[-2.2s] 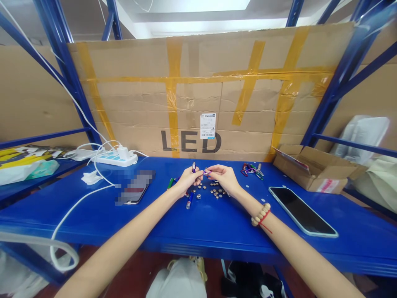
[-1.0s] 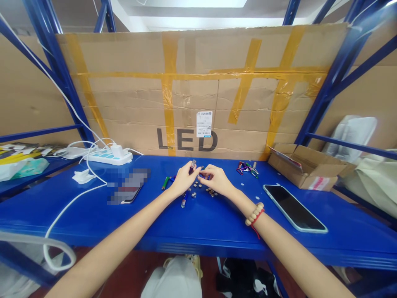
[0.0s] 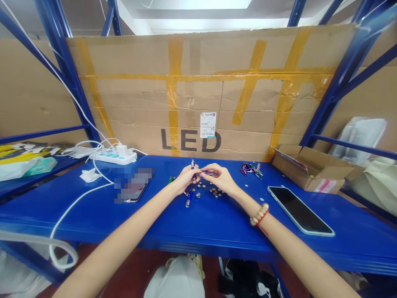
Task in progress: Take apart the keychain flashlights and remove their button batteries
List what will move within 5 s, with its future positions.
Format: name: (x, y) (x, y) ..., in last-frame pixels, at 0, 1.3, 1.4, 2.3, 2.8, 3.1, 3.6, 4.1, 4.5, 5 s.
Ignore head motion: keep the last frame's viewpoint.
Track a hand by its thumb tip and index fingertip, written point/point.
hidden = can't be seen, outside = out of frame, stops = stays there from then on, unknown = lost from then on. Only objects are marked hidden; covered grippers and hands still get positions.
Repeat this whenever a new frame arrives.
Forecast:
purple flashlight body: (192, 165) (197, 172) (197, 173) (201, 168) (255, 166) (248, 166) hidden hidden hidden hidden
green flashlight body: (171, 180) (171, 180) (171, 180) (171, 180) (171, 180) (171, 180) (171, 180) (185, 179) (185, 174) (183, 168)
purple end cap with keychain clip: (209, 172) (209, 165) (202, 167) (212, 165) (258, 164) hidden hidden hidden hidden hidden
left hand: (203, 170)/(198, 171) (200, 174)/(194, 178) (200, 177)/(194, 181) (200, 177)/(199, 170) (180, 168)/(178, 168) (173, 167)/(174, 167) (178, 176)/(173, 178) (192, 173)/(189, 169) (186, 174)/(186, 170) (189, 167)/(190, 166)
right hand: (202, 175)/(201, 171) (210, 166)/(206, 168) (208, 168)/(202, 169) (212, 165)/(209, 165) (254, 167)/(256, 165) (246, 168)/(246, 166) (218, 174)/(215, 175) (219, 174)/(215, 174) (213, 176)/(209, 176) (209, 180)/(208, 178)

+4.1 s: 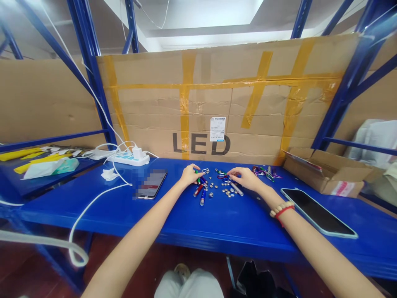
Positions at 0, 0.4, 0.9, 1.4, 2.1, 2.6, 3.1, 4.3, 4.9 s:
green flashlight body: (198, 180) (197, 175) (196, 169) (201, 167) (210, 173) stops
left hand: (204, 174)/(201, 170) (198, 175)/(198, 171) (201, 168)/(202, 167) (204, 160)/(209, 165) (213, 165)/(212, 176) (213, 166)/(214, 176) (212, 168)/(210, 175) (212, 168)/(212, 178) (210, 169)/(211, 178)
right hand: (231, 175)/(227, 176) (225, 177)/(221, 178) (222, 181)/(220, 179) (223, 182)/(222, 182) (218, 170)/(215, 168) (215, 174)/(213, 174) (215, 176)/(213, 173) (219, 172)/(216, 171) (215, 178)/(213, 174)

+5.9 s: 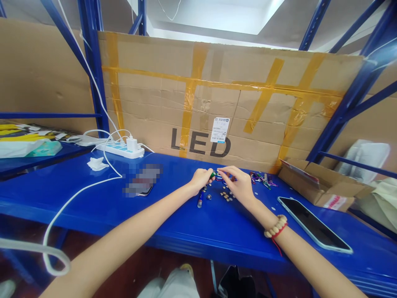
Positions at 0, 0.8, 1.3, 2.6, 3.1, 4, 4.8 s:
green flashlight body: (212, 175) (210, 175) (198, 163) (211, 169) (214, 174) (213, 176) (213, 181)
left hand: (212, 170)/(213, 180) (209, 169)/(211, 178) (200, 161)/(200, 166) (211, 164)/(212, 173) (214, 167)/(215, 180) (214, 171)/(212, 186) (216, 182)/(220, 175)
right hand: (219, 173)/(216, 173) (215, 177)/(214, 177) (231, 175)/(226, 172) (214, 181)/(213, 177) (219, 173)/(216, 171) (214, 176)/(219, 183) (217, 175)/(215, 175)

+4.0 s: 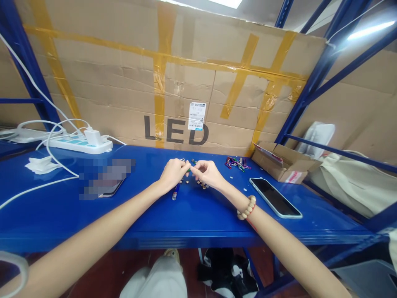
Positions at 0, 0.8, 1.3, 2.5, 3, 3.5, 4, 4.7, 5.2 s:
green flashlight body: (188, 166) (190, 171) (190, 164) (190, 166) (191, 169) (184, 158) (183, 161) (188, 166) (189, 167)
left hand: (189, 162)/(187, 177) (193, 171)/(196, 164) (194, 167)/(194, 163) (196, 168)/(198, 169) (192, 171)/(198, 172) (188, 158)/(189, 162) (189, 162)/(189, 162) (195, 167)/(197, 168) (194, 169)/(198, 169)
right hand: (187, 167)/(194, 173) (192, 165)/(191, 165) (195, 161)/(194, 161) (196, 164)/(197, 169) (194, 168)/(201, 178) (202, 159)/(202, 165) (198, 173)/(197, 172) (194, 163)/(192, 161) (194, 167)/(197, 169)

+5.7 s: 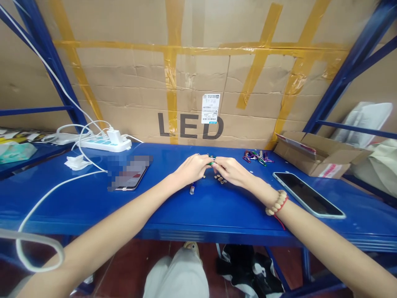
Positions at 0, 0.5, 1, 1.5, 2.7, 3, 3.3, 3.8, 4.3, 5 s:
green flashlight body: (210, 162) (210, 158) (191, 145) (197, 157) (195, 149) (197, 151) (200, 153) (204, 159) (200, 157) (208, 153)
green end cap with keychain clip: hidden hidden hidden hidden (209, 153) (210, 157) (212, 160) (211, 148) (208, 154) (224, 147)
left hand: (208, 165)/(214, 167) (211, 161)/(214, 165) (197, 143)/(199, 148) (195, 145)/(202, 152) (207, 146)/(199, 153) (207, 149)/(198, 154) (208, 152)/(200, 156) (208, 162)/(202, 164) (202, 161)/(202, 162) (203, 159)/(205, 156)
right hand: (211, 164)/(215, 174) (212, 155)/(220, 169) (222, 154)/(222, 157) (216, 159)/(214, 160) (212, 155)/(209, 151) (208, 162)/(206, 158) (209, 163)/(211, 168) (215, 151)/(210, 152) (206, 162)/(202, 150) (224, 147)/(218, 147)

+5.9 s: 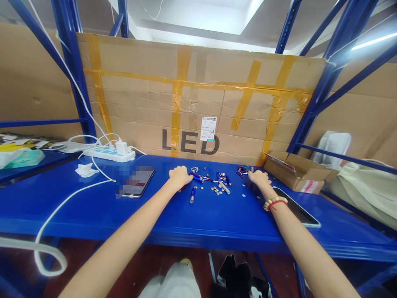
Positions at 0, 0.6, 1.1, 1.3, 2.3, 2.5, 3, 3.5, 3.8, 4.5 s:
red flashlight body: (181, 190) (184, 187) (199, 167) (201, 167) (198, 169) (198, 170) (198, 169) (189, 163) (193, 165) (196, 166)
blue flashlight body: (193, 195) (193, 195) (193, 195) (193, 195) (193, 195) (193, 195) (193, 195) (193, 195) (204, 193) (207, 196)
left hand: (192, 176)/(187, 177) (194, 189)/(188, 185) (201, 171)/(201, 171) (206, 167)/(204, 168) (203, 174)/(204, 167) (205, 176)/(206, 169) (204, 176)/(205, 168) (193, 168)/(194, 162) (198, 170)/(199, 164) (200, 173)/(203, 167)
right hand: (249, 172)/(254, 172) (205, 182)/(202, 180) (205, 184)/(201, 183) (205, 185)/(202, 183) (208, 175)/(207, 175) (209, 169)/(206, 168) (205, 175)/(202, 172) (197, 188)/(196, 187) (200, 184)/(199, 184) (200, 184)/(200, 184)

